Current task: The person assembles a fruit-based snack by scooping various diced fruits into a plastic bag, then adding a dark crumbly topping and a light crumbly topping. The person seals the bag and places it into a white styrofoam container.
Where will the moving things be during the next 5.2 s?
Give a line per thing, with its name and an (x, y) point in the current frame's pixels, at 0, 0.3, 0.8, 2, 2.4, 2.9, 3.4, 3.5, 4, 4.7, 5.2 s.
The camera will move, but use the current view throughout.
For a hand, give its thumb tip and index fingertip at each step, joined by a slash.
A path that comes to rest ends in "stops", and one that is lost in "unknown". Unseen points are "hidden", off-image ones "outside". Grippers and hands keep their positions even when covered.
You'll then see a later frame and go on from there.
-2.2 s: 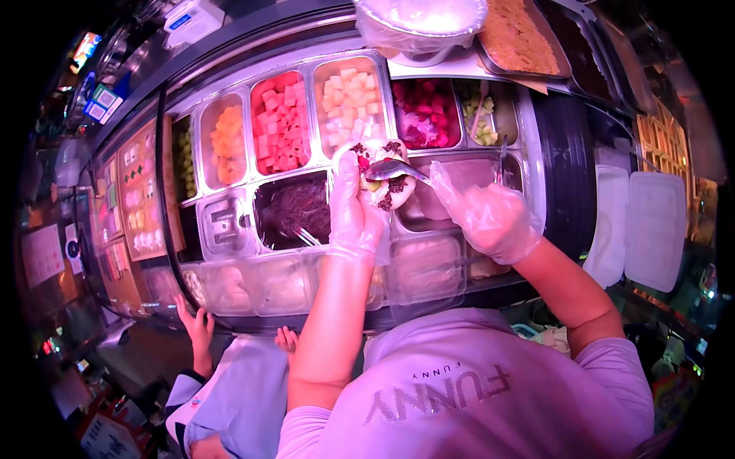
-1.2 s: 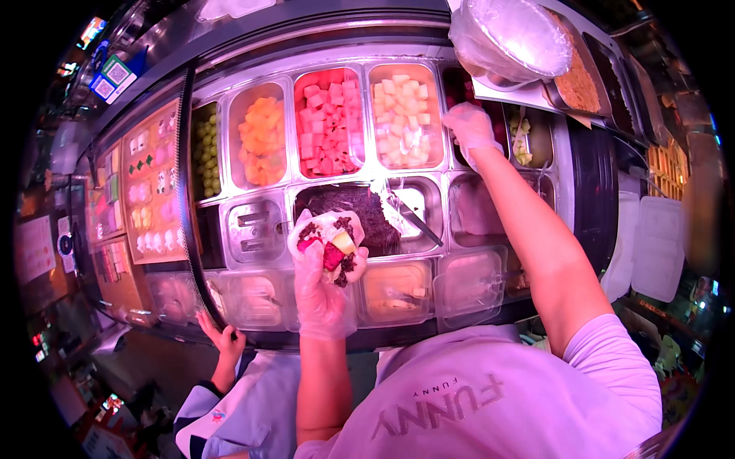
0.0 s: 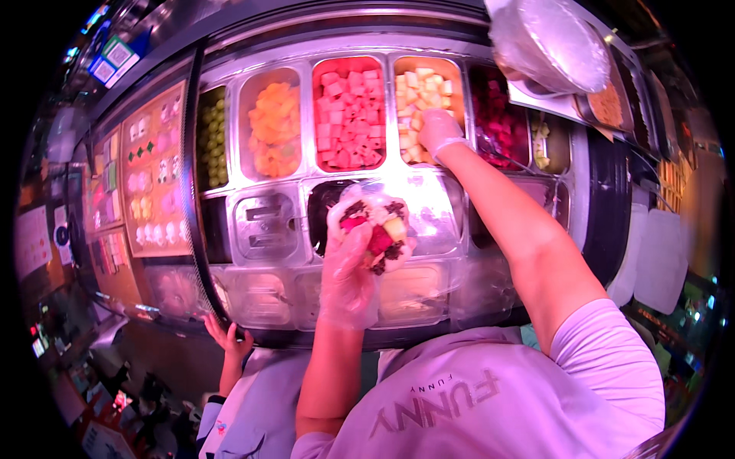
white fruit-filled mochi wrapper: (373, 229) (361, 221) (359, 230) (358, 219) (336, 232) (324, 225) (312, 233) (312, 235) (312, 244) (314, 251) (347, 296)
pale melon chunk: hidden (399, 132) (355, 220) hidden hidden (322, 214) (313, 219) (313, 225) (303, 237) (307, 239) (313, 254)
yellowish melon chunk: hidden hidden hidden hidden (329, 247) (309, 236) (304, 240) (306, 246) (297, 259) (300, 262) (339, 307)
pink watermelon cube: hidden hidden hidden hidden hidden hidden hidden hidden (321, 231) (325, 230) (334, 244)
pink watermelon cube: hidden hidden hidden hidden hidden hidden hidden hidden hidden (358, 127) (352, 189)
left hand: (362, 227)/(356, 197) (333, 210)/(346, 187) (337, 222)/(348, 197) (304, 237)/(340, 207) (298, 242)/(328, 212) (264, 232)/(305, 197) (260, 240)/(296, 205) (263, 244)/(296, 210) (254, 255)/(293, 217) (254, 255)/(296, 220) (291, 304)/(323, 259)
right hand: (423, 128)/(424, 125) (403, 146)/(404, 141) (401, 137)/(394, 133) (346, 267)/(344, 259) (331, 252)/(323, 241) (368, 127)/(362, 122) (328, 223)/(317, 210) (325, 248)/(312, 231) (320, 186)/(319, 190) (354, 129)/(354, 118) (375, 326)/(354, 328)

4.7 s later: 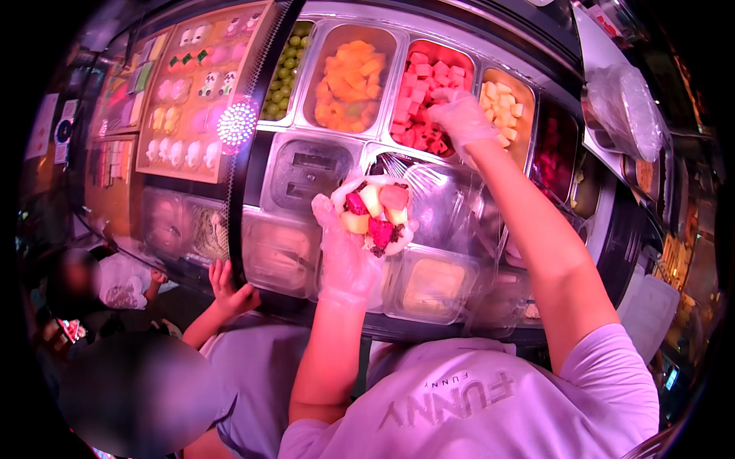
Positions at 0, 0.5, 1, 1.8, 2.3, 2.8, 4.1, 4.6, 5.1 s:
white fruit-filled mochi wrapper: (374, 215) (401, 271) (401, 258) (334, 200) (334, 180) (329, 203) (321, 181) (324, 202) hidden
clear plastic tray lid: (350, 80) (350, 80) (350, 80) (466, 103) (414, 77) stops
pale melon chunk: (371, 200) (380, 217) (390, 237) (324, 187) (329, 163) hidden (311, 160) hidden hidden
yellowish melon chunk: (355, 223) (389, 280) (377, 268) (314, 214) (314, 189) hidden hidden hidden hidden
pink watermelon cube: (394, 196) (406, 212) (419, 231) (352, 181) (353, 160) hidden hidden hidden hidden
pink watermelon cube: (434, 112) (425, 166) (407, 257) (341, 206) (343, 183) hidden (327, 178) hidden hidden
green grape: hidden hidden hidden (344, 103) hidden hidden (307, 186) (312, 192) hidden
left hand: (308, 198)/(359, 178) (344, 264)/(387, 225) (334, 255)/(378, 211) (269, 184)/(317, 168) (268, 163)/(322, 146) (286, 169)/(316, 153) (276, 168)/(304, 148) (278, 175)/(312, 157) (274, 199)/(298, 177)
right hand: (431, 113)/(431, 103) (446, 305)/(437, 301) (456, 188)/(440, 173) (505, 126)/(511, 118) (355, 111)/(354, 109) (319, 187)/(309, 166) (314, 141)/(312, 121) (298, 171)/(291, 162) (297, 219)/(267, 169)

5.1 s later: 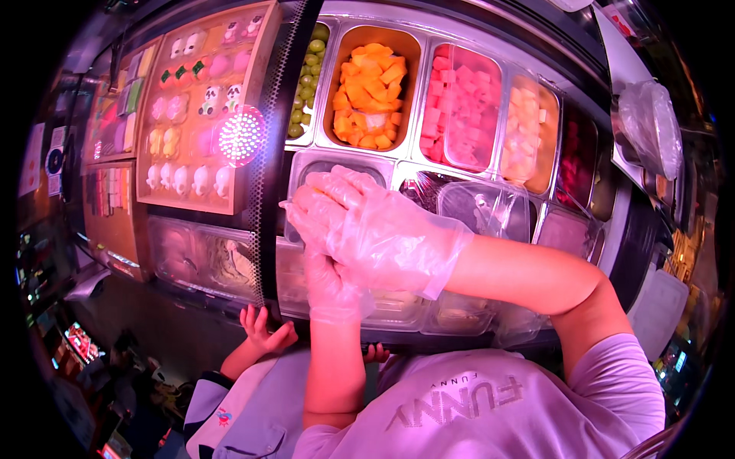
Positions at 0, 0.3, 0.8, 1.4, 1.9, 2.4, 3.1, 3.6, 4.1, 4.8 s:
white fruit-filled mochi wrapper: hidden hidden hidden (347, 208) (346, 213) (354, 214) (370, 239) (459, 319) (510, 358) (553, 371)
pink watermelon cube: hidden hidden hidden (357, 181) (355, 185) (364, 185) (430, 241) (487, 292) (526, 338) (566, 358)
pink watermelon cube: hidden hidden hidden (358, 205) (357, 208) (365, 209) (427, 267) (479, 317) (515, 354) (557, 372)
green grape: hidden hidden hidden (336, 220) (336, 224) (343, 222) (370, 241) (439, 319) (489, 362) (540, 379)
yellow mango chunk: hidden hidden hidden (323, 198) (323, 202) (332, 200) (349, 218) (442, 302) (499, 344) (552, 365)
orange mango chunk: hidden hidden hidden hidden hidden hidden hidden (465, 318) (505, 358) (551, 374)
left hand: (305, 233)/(326, 202) (301, 249)/(321, 204) (308, 247)/(329, 206) (307, 221)/(321, 185) (309, 223)/(318, 189) (317, 224)/(319, 189) (344, 244)/(345, 203) (433, 342)/(427, 270) (491, 374)/(489, 321) (548, 391)/(546, 343)
right hand: (337, 257)/(299, 206) (325, 246)/(307, 216) (330, 252)/(314, 229) (389, 115)/(387, 113) (398, 118)/(388, 115) (414, 121)/(409, 121) (401, 278)/(378, 244) (562, 314)/(543, 285) (551, 325)/(537, 330) (589, 332)/(582, 329)

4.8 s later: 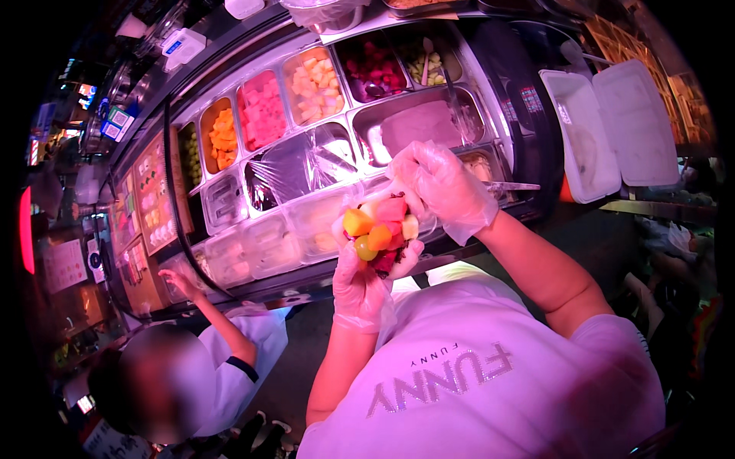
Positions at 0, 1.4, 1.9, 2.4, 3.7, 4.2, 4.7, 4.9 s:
white fruit-filled mochi wrapper: (380, 233) (349, 208) (335, 208) (328, 198) (327, 235) (361, 211) (364, 215) (370, 233)
pink watermelon cube: (390, 210) (371, 181) hidden hidden hidden hidden hidden hidden
green grape: (366, 247) (354, 214) hidden hidden hidden hidden hidden hidden
yellow mango chunk: (357, 223) (344, 187) hidden hidden hidden hidden hidden hidden
orange mango chunk: (380, 236) (367, 201) hidden hidden hidden hidden hidden hidden
left hand: (349, 249)/(345, 206) (339, 213)/(346, 169) (294, 223)/(327, 165) (317, 239)/(314, 158) (319, 275)/(317, 188) (349, 254)/(359, 177) (346, 220)/(361, 167) (367, 233)/(382, 194)
right hand: (399, 166)/(396, 171) (324, 164)/(306, 160) (307, 296)/(279, 249) (340, 317)/(318, 264) (311, 175)/(309, 175) (332, 132)/(327, 128) (406, 273)/(378, 266) (377, 210)/(382, 194)

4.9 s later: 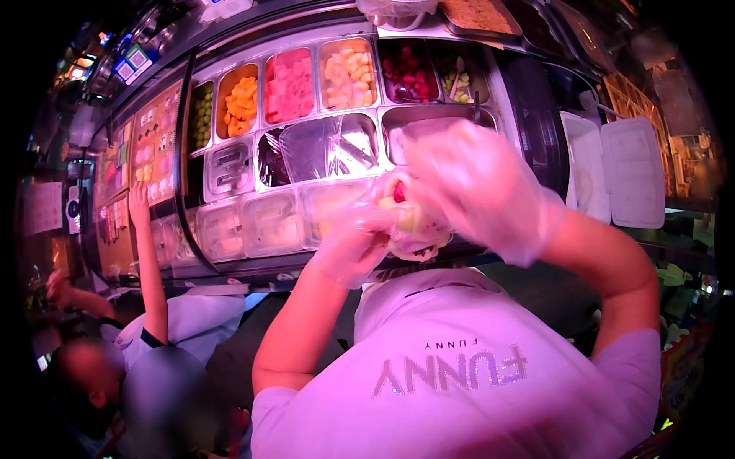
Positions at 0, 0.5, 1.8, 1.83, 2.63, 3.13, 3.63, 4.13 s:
white fruit-filled mochi wrapper: (411, 220) (427, 243) (358, 183) (357, 181) (366, 193) (369, 200) (350, 192) (334, 185)
left hand: (410, 219)/(423, 187) (418, 238)/(436, 215) (340, 207)/(341, 161) (342, 204)/(339, 161) (340, 223)/(319, 165) (369, 248)/(343, 165) (355, 237)/(357, 191) (336, 213)/(328, 177)
right hand: (427, 198)/(431, 185) (397, 206)/(395, 207) (393, 204)/(393, 210) (388, 201)/(388, 209) (434, 182)/(424, 183) (426, 151)/(416, 161) (306, 199)/(296, 191) (375, 188)/(385, 184)

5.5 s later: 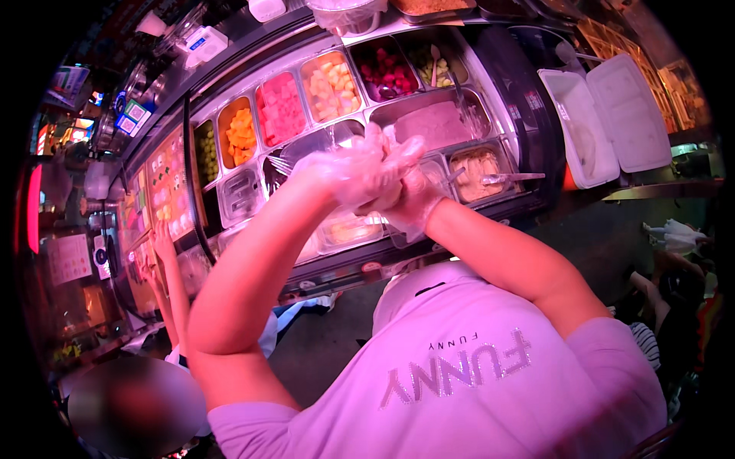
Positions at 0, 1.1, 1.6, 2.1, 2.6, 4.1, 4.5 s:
white fruit-filled mochi wrapper: (379, 184) (368, 162) (367, 159) (353, 140) (364, 171) (377, 144) (461, 144)
left hand: (417, 143)/(373, 152) (369, 154)/(350, 138) (362, 151)/(360, 132) (244, 153)/(305, 108) (325, 139)/(365, 131) (306, 153)/(352, 109) (378, 174)/(371, 121)
right hand: (389, 138)/(356, 143) (363, 156)/(350, 147) (370, 121)/(352, 112) (403, 55)/(369, 46) (389, 163)/(360, 140) (407, 140)/(380, 100) (480, 95)/(434, 105)

